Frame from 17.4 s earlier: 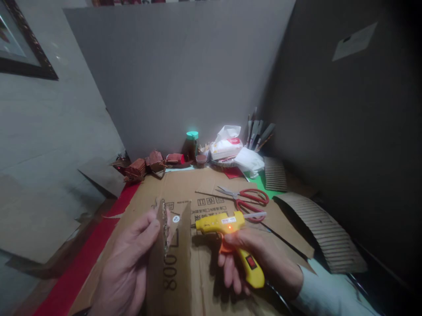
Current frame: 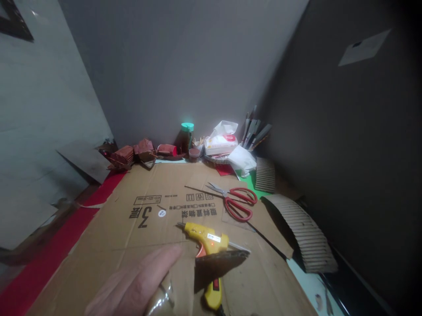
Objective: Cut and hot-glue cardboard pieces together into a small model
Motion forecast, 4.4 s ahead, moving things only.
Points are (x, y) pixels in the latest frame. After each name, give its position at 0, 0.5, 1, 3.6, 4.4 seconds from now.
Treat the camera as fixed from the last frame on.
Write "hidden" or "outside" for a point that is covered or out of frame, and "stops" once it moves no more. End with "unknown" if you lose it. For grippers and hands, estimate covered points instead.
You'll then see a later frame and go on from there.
folded cardboard piece printed with 800: hidden (184, 285) (197, 274) (206, 310) (186, 266)

